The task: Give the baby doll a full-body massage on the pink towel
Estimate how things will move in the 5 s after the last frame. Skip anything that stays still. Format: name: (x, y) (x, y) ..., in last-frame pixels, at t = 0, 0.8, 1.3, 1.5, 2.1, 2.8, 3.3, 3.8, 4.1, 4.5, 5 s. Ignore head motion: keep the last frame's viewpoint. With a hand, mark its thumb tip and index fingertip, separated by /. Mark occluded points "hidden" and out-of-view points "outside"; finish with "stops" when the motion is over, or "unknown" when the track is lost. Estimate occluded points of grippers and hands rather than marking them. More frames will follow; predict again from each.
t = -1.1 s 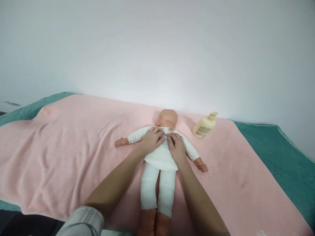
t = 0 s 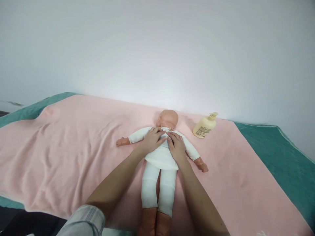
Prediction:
left hand: (167, 137)/(167, 132) (165, 137)/(167, 131) (161, 163)/(164, 160) (159, 168)/(164, 164) (159, 163)/(165, 160) (160, 161)/(164, 155) (161, 156)/(165, 152) (161, 149)/(164, 148) (164, 145)/(162, 149) (166, 135)/(168, 135) (166, 136)/(167, 135)
right hand: (169, 137)/(166, 133) (176, 139)/(172, 135) (176, 160)/(168, 160) (172, 164)/(165, 165) (172, 159)/(166, 158) (171, 156)/(166, 154) (170, 156)/(167, 151) (171, 155)/(168, 149) (172, 150)/(167, 149) (171, 132)/(168, 135) (171, 135)/(167, 136)

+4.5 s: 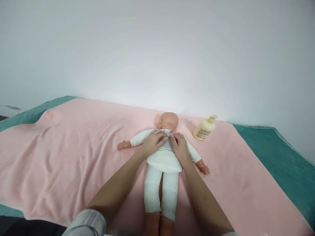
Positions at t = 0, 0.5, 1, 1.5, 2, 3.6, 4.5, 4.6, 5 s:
right hand: (173, 134)/(169, 138) (172, 138)/(168, 139) (172, 138)/(168, 137) (171, 138)/(167, 137) (171, 138)/(167, 135) (169, 162)/(166, 168) (174, 157)/(168, 157) (174, 156)/(168, 157) (174, 156)/(169, 154)

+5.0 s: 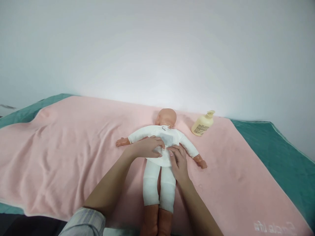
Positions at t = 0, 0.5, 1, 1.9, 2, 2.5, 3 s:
left hand: (160, 154)/(164, 151) (162, 151)/(165, 150) (165, 144)/(166, 147) (165, 137)/(167, 132) (166, 137)/(167, 133) (166, 138)/(166, 131) (166, 137)/(166, 130)
right hand: (172, 152)/(167, 150) (171, 152)/(167, 148) (172, 146)/(167, 146) (171, 133)/(166, 133) stops

